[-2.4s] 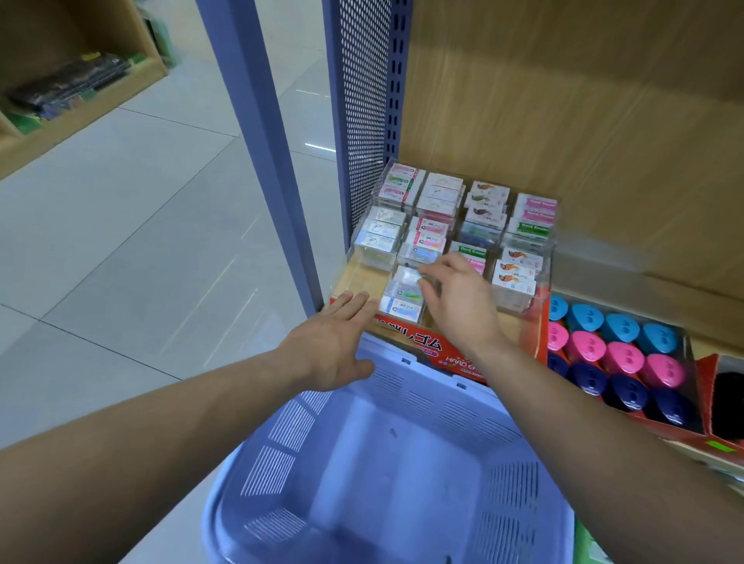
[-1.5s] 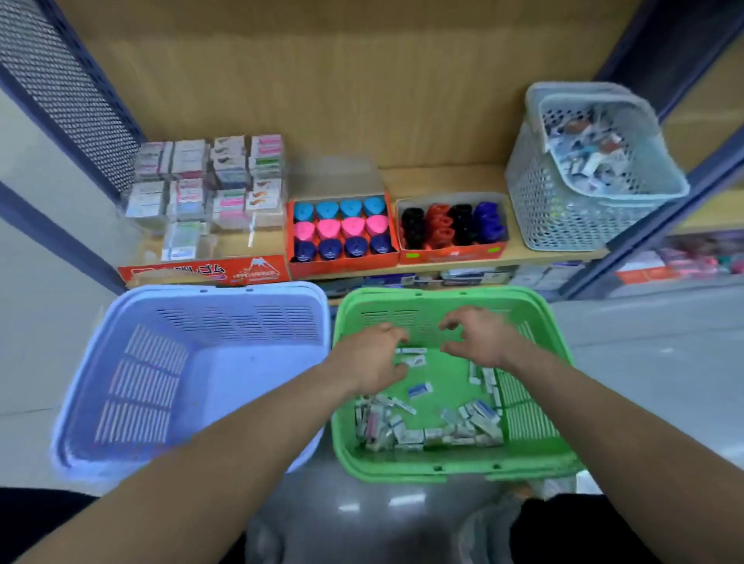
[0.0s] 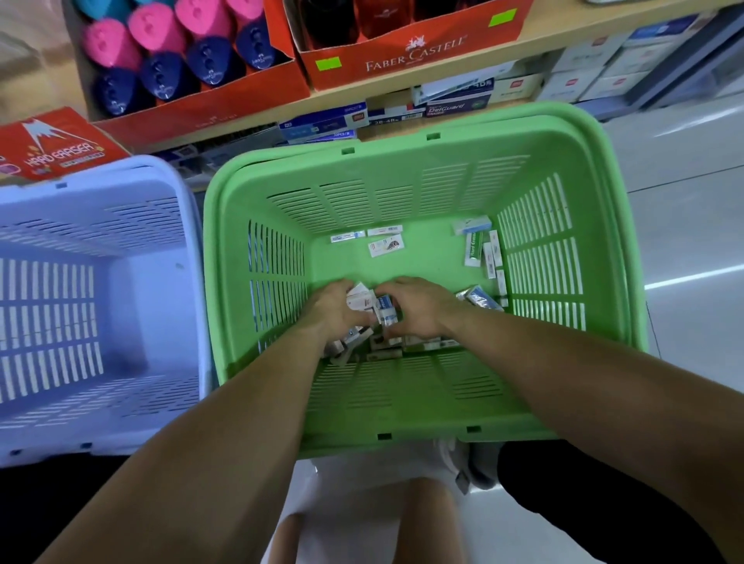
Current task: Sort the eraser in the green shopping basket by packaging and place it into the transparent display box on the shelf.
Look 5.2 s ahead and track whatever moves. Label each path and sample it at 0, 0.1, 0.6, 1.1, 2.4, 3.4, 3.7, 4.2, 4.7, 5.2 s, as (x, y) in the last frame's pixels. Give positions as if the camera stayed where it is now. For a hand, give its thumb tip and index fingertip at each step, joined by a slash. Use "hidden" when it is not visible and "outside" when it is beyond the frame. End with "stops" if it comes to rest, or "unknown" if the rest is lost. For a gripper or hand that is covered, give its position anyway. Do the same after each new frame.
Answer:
handful of small erasers: (362, 300) (359, 295) (369, 300) (371, 301) (233, 218) (209, 241) (191, 219) (179, 215) (140, 210) outside
white eraser with dark blue label: hidden hidden hidden hidden hidden (304, 231) (311, 200) (325, 191) (246, 168) outside
left hand: (374, 322)/(358, 294) (377, 310)/(353, 279) (393, 314)/(362, 280) (392, 302)/(382, 290) (275, 204)/(279, 214) (219, 249)/(258, 227) (185, 218)/(230, 195) (203, 208)/(218, 189) (168, 194)/(188, 170) outside
right hand: (381, 336)/(374, 292) (381, 333)/(379, 295) (393, 333)/(392, 302) (390, 332)/(383, 283) (306, 284)/(292, 256) (297, 259)/(271, 173) (277, 201)/(269, 178) (301, 160)/(260, 176) (277, 231)/(211, 145) outside

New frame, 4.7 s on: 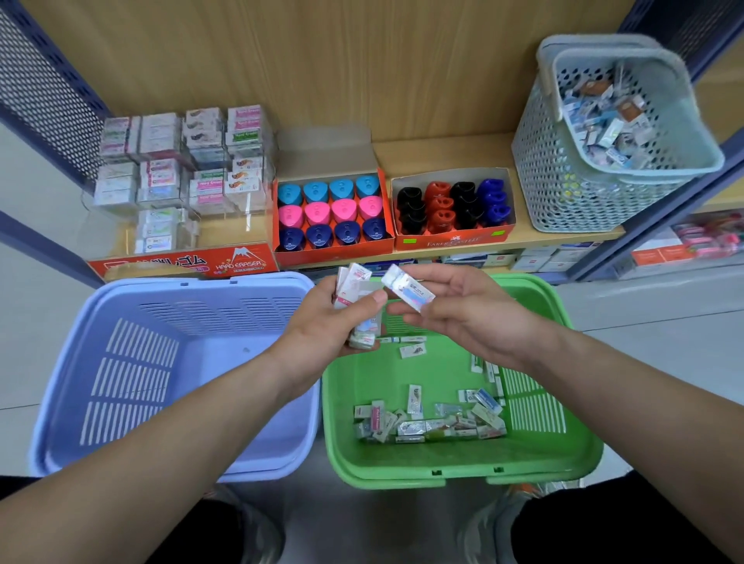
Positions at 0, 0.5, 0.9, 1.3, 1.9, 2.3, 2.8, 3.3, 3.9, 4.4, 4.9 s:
handful of small erasers: (358, 300) (215, 289) (51, 288) (49, 268) (42, 255) (45, 257) (57, 255) (68, 227) (102, 226) (103, 229) (74, 235)
white eraser with dark blue label: (408, 288) (311, 284) (192, 256) (182, 231) (187, 236) (190, 240) stops
pale blue wrapped eraser: hidden hidden hidden hidden hidden hidden hidden hidden (94, 220) (103, 214) (186, 221)
white eraser with pink label: hidden hidden hidden hidden hidden hidden hidden hidden (88, 211) (92, 210) (63, 217)
white eraser with green label: hidden hidden hidden hidden hidden hidden hidden hidden (110, 263) (118, 255) (88, 260)
left hand: (385, 295)/(374, 286) (243, 281)/(237, 277) (96, 287)/(84, 280) (78, 266)/(61, 258) (76, 252)/(56, 247) (78, 254)/(59, 248) (86, 253)/(68, 246) (95, 225)/(85, 216) (110, 206)/(136, 209) (112, 214)/(132, 209) (82, 222)/(90, 218)
right hand: (418, 317)/(394, 278) (324, 281)/(314, 273) (203, 253)/(211, 250) (197, 228)/(196, 225) (206, 228)/(222, 245) (197, 234)/(191, 240) (205, 248)/(190, 236) (169, 231)/(152, 214) (123, 251)/(126, 206) (144, 233)/(118, 191) (210, 219)/(200, 214)

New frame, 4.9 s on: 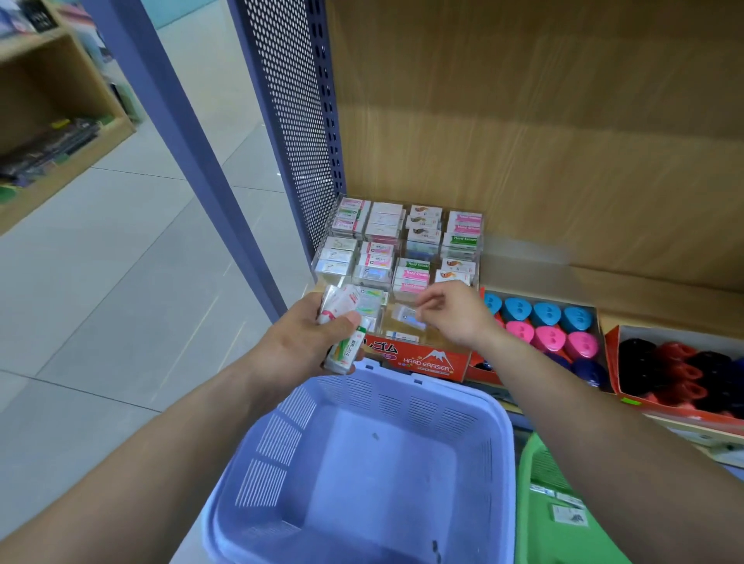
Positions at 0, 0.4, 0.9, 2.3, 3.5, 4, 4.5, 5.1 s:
handful of small erasers: (343, 322) (338, 315) (369, 326) (342, 325) (351, 326) (347, 326) (358, 320) (371, 311)
white eraser with pink label: (341, 303) (333, 298) (365, 308) (442, 321) (404, 309) (404, 311) hidden hidden
white eraser with green label: (346, 349) (344, 344) (373, 349) (346, 347) (358, 354) (354, 353) (364, 340) (406, 328)
left hand: (357, 314)/(357, 307) (351, 306)/(351, 301) (385, 319)/(384, 308) (361, 311)/(361, 306) (367, 319)/(363, 310) (365, 316)/(361, 303) (374, 308)/(373, 301) (394, 315)/(398, 302)
right hand: (419, 314)/(412, 308) (411, 316)/(402, 321) (386, 295)/(378, 289) (443, 308)/(438, 309) (417, 295)/(422, 287) (410, 317)/(398, 294) (396, 316)/(385, 308) (405, 337)/(405, 314)

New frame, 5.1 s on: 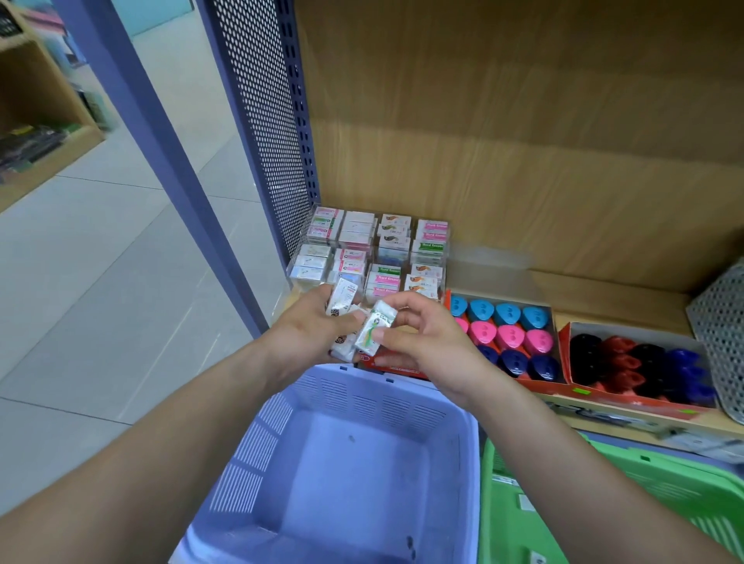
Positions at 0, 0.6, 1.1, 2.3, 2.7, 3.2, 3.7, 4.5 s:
handful of small erasers: (343, 312) (308, 313) (314, 311) (324, 308) (329, 315) (347, 315) (359, 312) hidden
white eraser with orange picture: hidden hidden hidden (364, 318) (427, 295) (424, 272) hidden hidden
white eraser with brown picture: hidden hidden hidden (325, 335) (330, 337) (347, 336) (361, 330) (437, 265)
white eraser with orange picture: hidden hidden hidden (323, 290) (327, 299) (346, 300) (355, 297) (356, 318)
left hand: (364, 314)/(368, 302) (326, 313)/(326, 300) (332, 309)/(331, 297) (336, 306)/(341, 290) (335, 317)/(343, 301) (352, 315)/(362, 306) (363, 314)/(369, 303) (361, 327)/(369, 306)
right hand: (374, 334)/(375, 314) (384, 318)/(383, 313) (383, 319)/(374, 318) (379, 314)/(371, 305) (435, 305)/(434, 290) (433, 263)/(434, 262) (417, 268)/(409, 264) (443, 260)/(447, 257)

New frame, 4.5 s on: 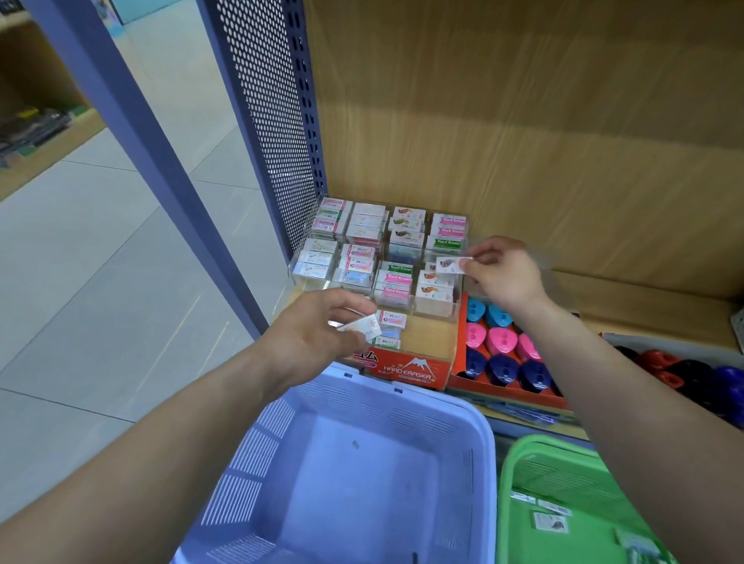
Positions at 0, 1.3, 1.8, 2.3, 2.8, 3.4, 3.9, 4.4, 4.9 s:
white eraser with orange picture: (362, 327) (372, 316) (394, 328) (429, 333) (423, 351) hidden hidden hidden hidden
bunch of white erasers: hidden hidden hidden hidden hidden hidden (546, 512) (546, 512) (546, 527)
left hand: (367, 337)/(377, 313) (371, 324)/(384, 304) (370, 330)/(374, 310) (355, 344)/(356, 325) (361, 344)/(362, 330) (426, 388)/(424, 369) outside (528, 534)/(530, 493) (537, 537)/(536, 529)
right hand: (461, 260)/(466, 257) (435, 293)/(421, 286) (405, 326)/(404, 320) (437, 324)/(434, 329) (432, 337)/(424, 336) (486, 368)/(481, 350) outside outside/(642, 546) outside/(621, 549)

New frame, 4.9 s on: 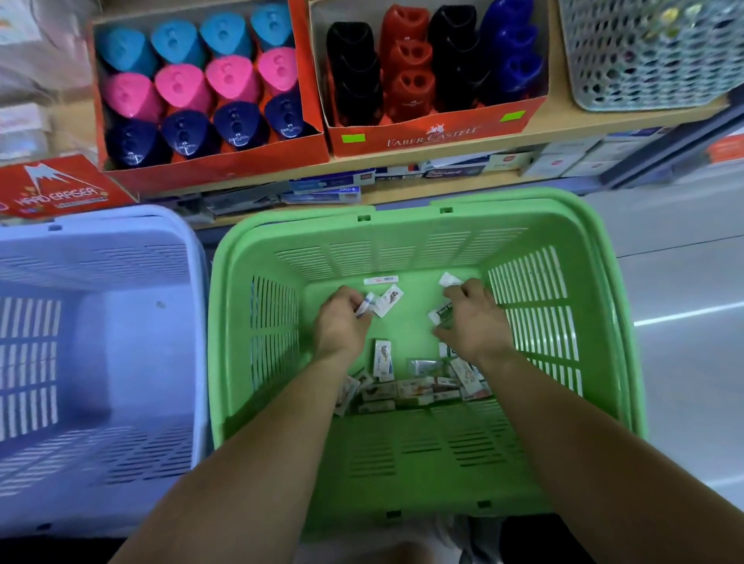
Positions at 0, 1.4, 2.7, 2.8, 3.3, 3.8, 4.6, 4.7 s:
bunch of white erasers: (374, 301) (393, 295) (347, 318) (339, 322) (337, 315) (348, 321) outside outside
pair of blue and white erasers: hidden hidden hidden hidden (394, 367) (406, 363) (125, 441) outside
left hand: (368, 312)/(364, 307) (395, 310)/(389, 288) (378, 321)/(360, 305) (370, 325)/(344, 307) (362, 319)/(315, 293) (375, 318)/(354, 312) outside outside
right hand: (437, 328)/(449, 290) (427, 304)/(438, 305) (379, 328)/(373, 306) (388, 324)/(379, 302) (398, 381)/(384, 357) (412, 368)/(409, 350) (66, 520)/(79, 445) outside

